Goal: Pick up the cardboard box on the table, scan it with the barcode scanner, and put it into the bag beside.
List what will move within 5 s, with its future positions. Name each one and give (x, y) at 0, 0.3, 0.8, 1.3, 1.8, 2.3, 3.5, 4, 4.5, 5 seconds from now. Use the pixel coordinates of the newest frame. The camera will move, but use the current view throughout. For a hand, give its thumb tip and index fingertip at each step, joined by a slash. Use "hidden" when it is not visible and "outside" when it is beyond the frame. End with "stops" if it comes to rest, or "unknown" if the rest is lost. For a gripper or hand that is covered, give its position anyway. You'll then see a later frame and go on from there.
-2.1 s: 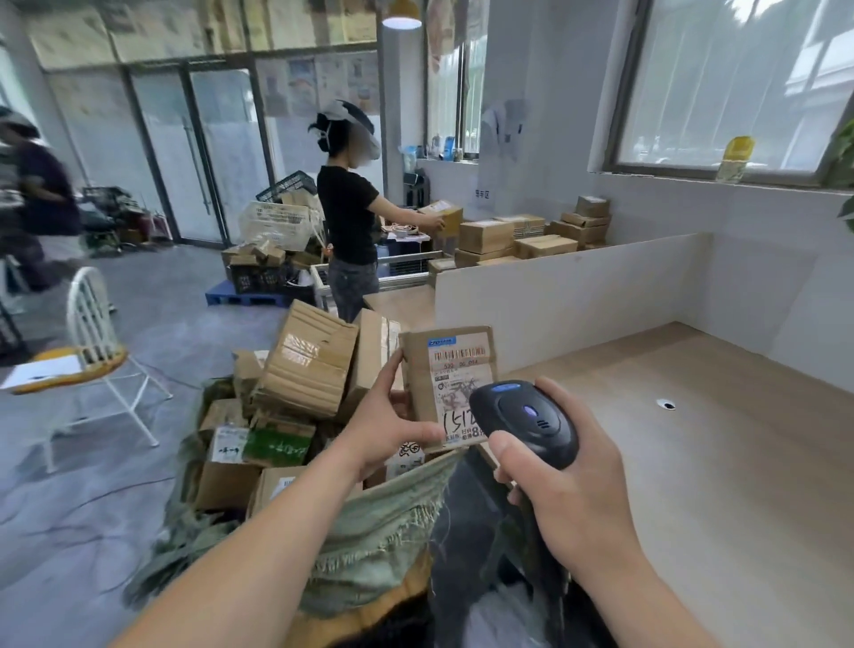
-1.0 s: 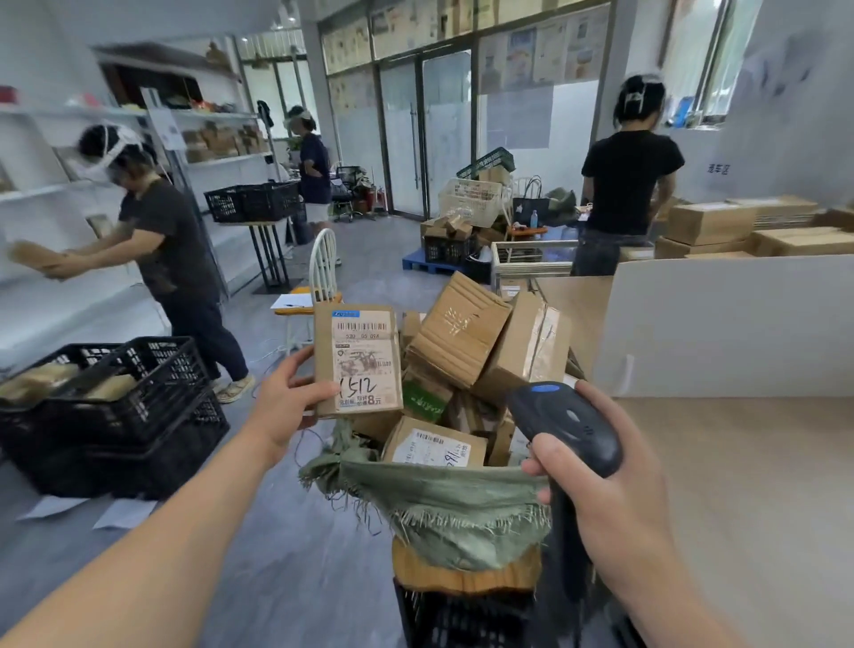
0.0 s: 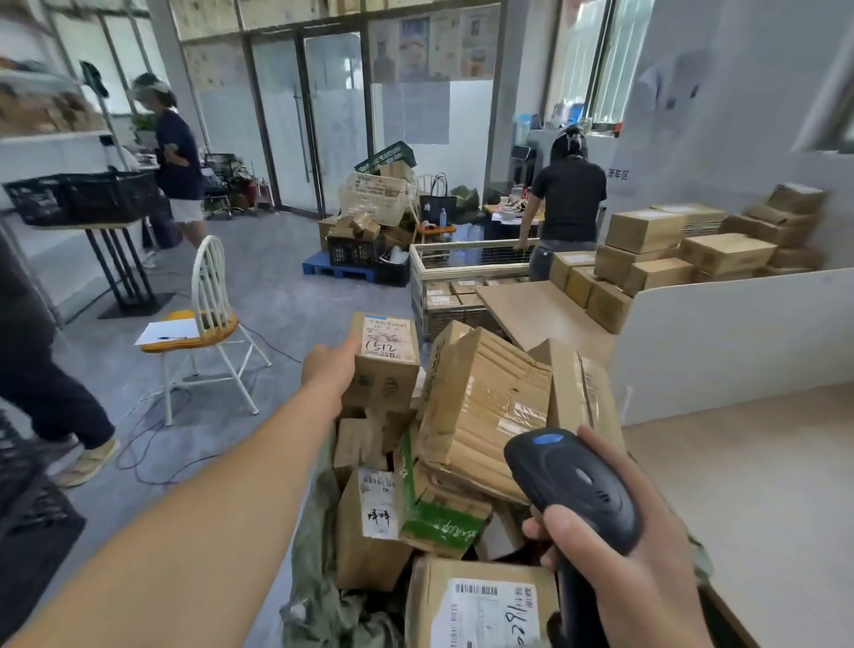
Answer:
black barcode scanner: (574, 492) (595, 473) (583, 460) (663, 511) outside hidden hidden hidden hidden hidden
cardboard box marked 1512: (383, 361) (401, 368) (399, 367) (409, 380) stops
left hand: (357, 333)/(348, 355) (390, 337)/(371, 359) (387, 327)/(376, 356) (418, 304)/(402, 301) outside/(833, 434) unknown
right hand: (533, 571)/(570, 429) (572, 530)/(596, 415) (545, 516)/(588, 413) (629, 556)/(663, 448) unknown

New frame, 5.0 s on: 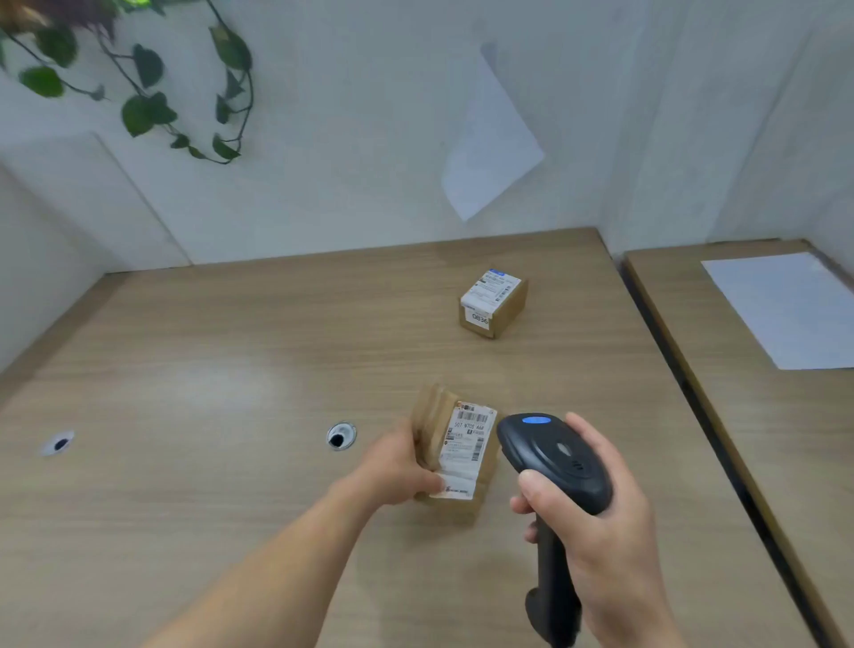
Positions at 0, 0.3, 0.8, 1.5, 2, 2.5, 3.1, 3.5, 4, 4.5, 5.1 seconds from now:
black barcode scanner: (555, 465) outside hidden hidden hidden hidden hidden hidden hidden hidden hidden
taped cardboard box with white label: (455, 452) (172, 600) hidden hidden hidden hidden hidden hidden hidden hidden hidden
left hand: (439, 486)/(422, 442) outside/(79, 579) unknown
right hand: (516, 487)/(555, 416) outside unknown

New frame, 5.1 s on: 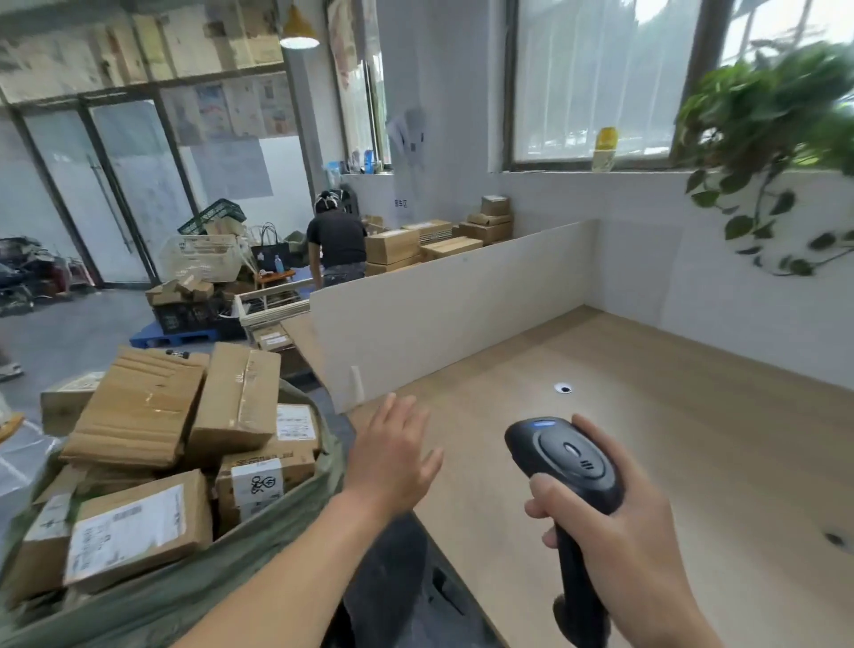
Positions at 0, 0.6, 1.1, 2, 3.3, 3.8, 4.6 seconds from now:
black barcode scanner: (566, 465) outside outside outside outside outside outside
small cardboard box marked 0836: hidden outside outside outside outside (672, 641) (689, 555)
left hand: (442, 446)/(425, 403) (795, 492)/(767, 449) outside outside outside/(846, 612) outside/(644, 621) (664, 559)/(672, 519)
right hand: (526, 496)/(560, 421) outside outside outside outside (818, 590)/outside outside

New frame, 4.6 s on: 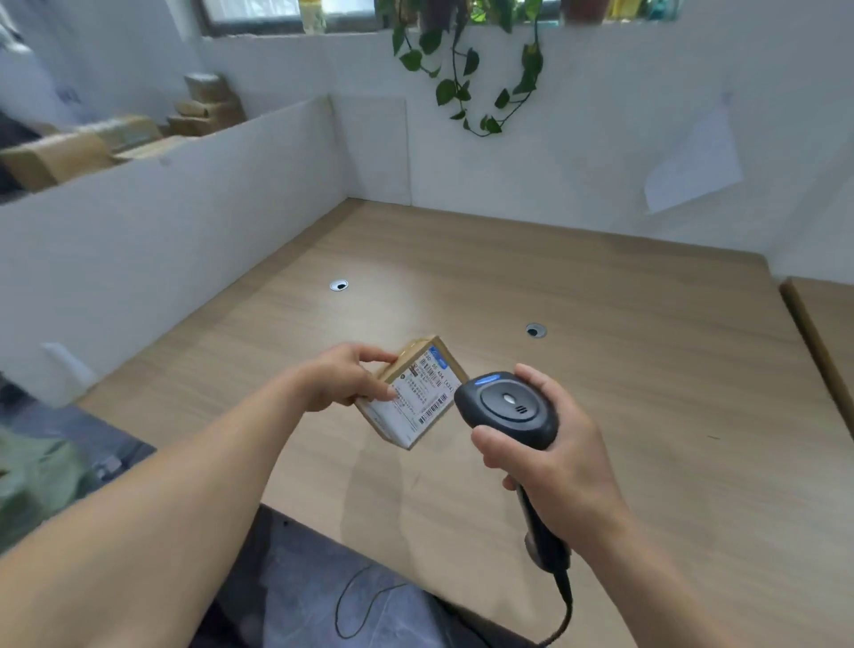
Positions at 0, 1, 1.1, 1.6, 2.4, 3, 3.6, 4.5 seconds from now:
black barcode scanner: (508, 412) (419, 412) (410, 404) (227, 456) outside outside outside outside
small cardboard box marked 0836: (414, 391) (302, 319) (293, 306) (124, 382) hidden hidden outside outside
left hand: (390, 405)/(399, 368) (266, 347)/(264, 266) (268, 366)/(244, 274) (198, 435)/(121, 339) outside unknown
right hand: (473, 442)/(510, 369) (376, 483)/(402, 345) (367, 474)/(398, 332) (176, 525)/(219, 380) outside outside outside outside

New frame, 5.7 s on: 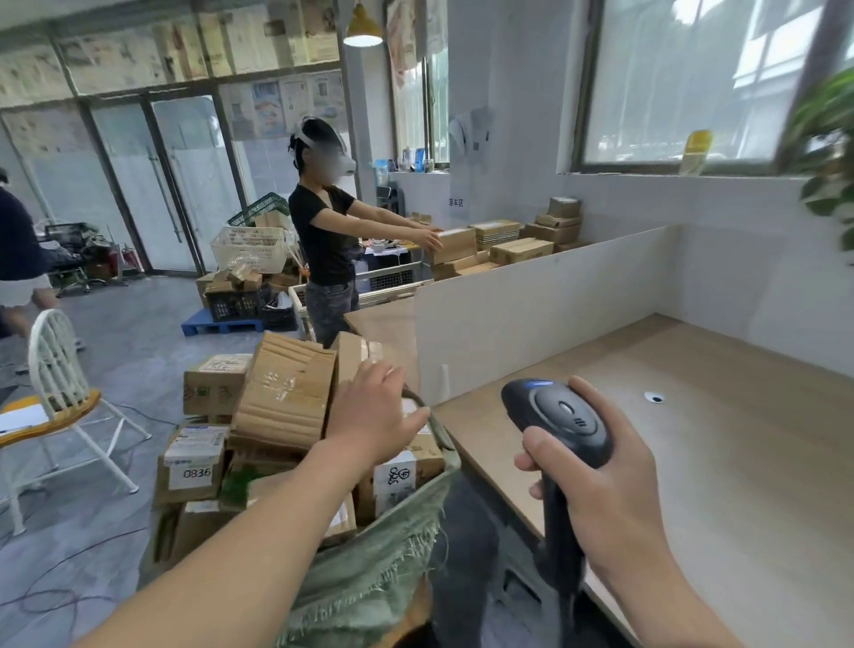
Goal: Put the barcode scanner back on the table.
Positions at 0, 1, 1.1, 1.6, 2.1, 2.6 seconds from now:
black barcode scanner: (558, 425) outside outside (820, 446) (715, 454) (702, 489)
left hand: (429, 401)/(403, 362) (842, 460)/(800, 415) (831, 461)/(792, 422) (723, 450)/(700, 426) (662, 459)/(647, 436) (655, 485)/(642, 466)
right hand: (527, 444)/(558, 381) outside outside (779, 440)/(840, 437) (695, 452)/(715, 452) (685, 486)/(704, 490)

